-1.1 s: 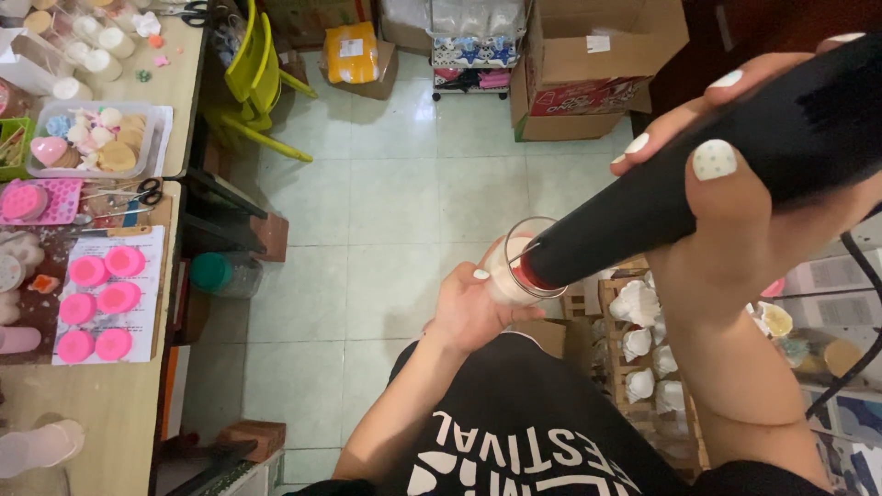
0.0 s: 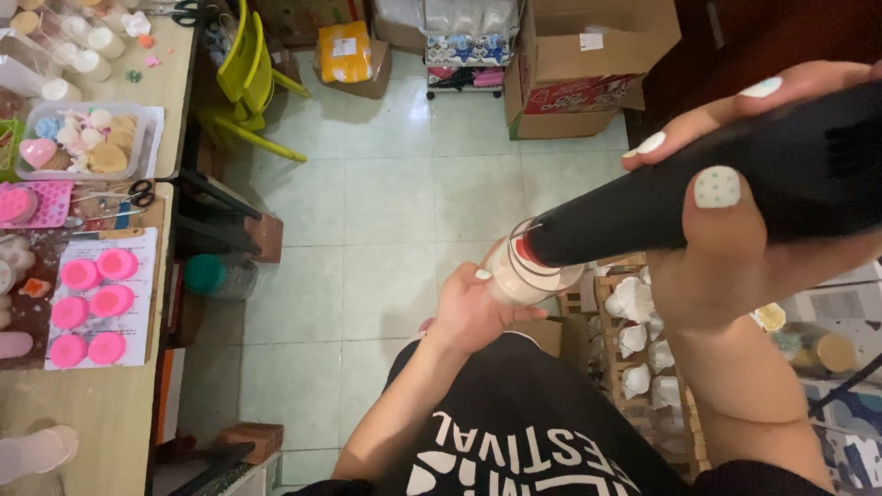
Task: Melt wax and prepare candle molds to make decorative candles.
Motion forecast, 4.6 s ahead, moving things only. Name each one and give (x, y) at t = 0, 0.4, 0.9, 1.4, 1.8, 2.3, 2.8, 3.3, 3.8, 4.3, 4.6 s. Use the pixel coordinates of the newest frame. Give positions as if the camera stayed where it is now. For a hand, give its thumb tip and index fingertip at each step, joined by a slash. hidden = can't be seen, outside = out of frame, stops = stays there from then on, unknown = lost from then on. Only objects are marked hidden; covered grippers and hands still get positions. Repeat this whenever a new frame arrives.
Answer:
black heat gun: (724, 186) (731, 181) (733, 176) (731, 167) (732, 166) (735, 176) (766, 165) (821, 149) (770, 148) (776, 109) (762, 111)
glass jar with white wax: (531, 263) (530, 262) (533, 263) (534, 263) (534, 263) (535, 267) (530, 268) (536, 255) (536, 252) (542, 248) (541, 247)
left hand: (484, 271)/(531, 229) (483, 271)/(532, 230) (485, 270)/(530, 232) (485, 270)/(532, 231) (486, 270)/(535, 235) (488, 273)/(535, 233) (488, 272)/(536, 231) (492, 260)/(541, 222) (490, 256)/(538, 218) stops
right hand: (696, 175)/(836, 112) (706, 179)/(836, 115) (713, 156)/(797, 103) (734, 143)/(781, 97) (740, 139)/(771, 96) (855, 215)/(749, 105) (817, 171)/outside (796, 165)/outside (784, 161)/(871, 74) (766, 136)/(858, 47) (735, 141)/(854, 43)

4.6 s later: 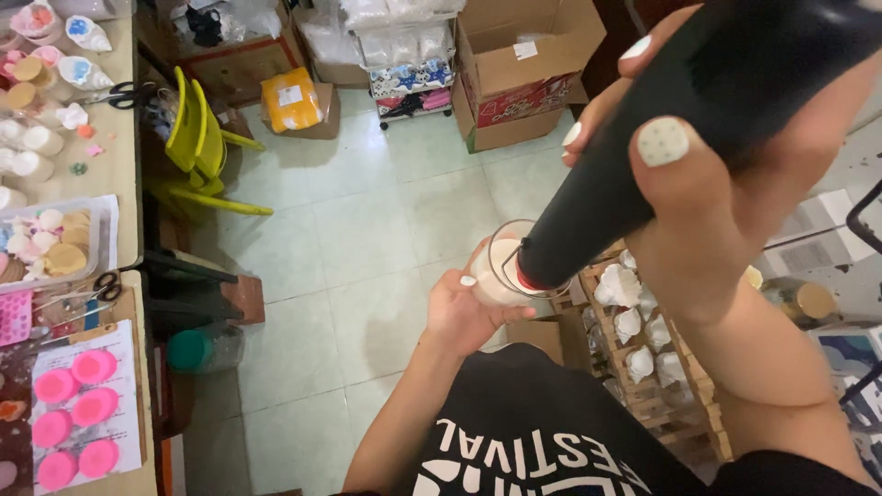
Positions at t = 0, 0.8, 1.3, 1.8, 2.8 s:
black heat gun: (675, 124) (679, 119) (662, 122) (646, 125) (631, 151)
right hand: (657, 155)/(740, 56) (614, 165)/(736, 45) (585, 147)/(647, 81) (566, 186)/(696, 62) (536, 216)/(687, 95)

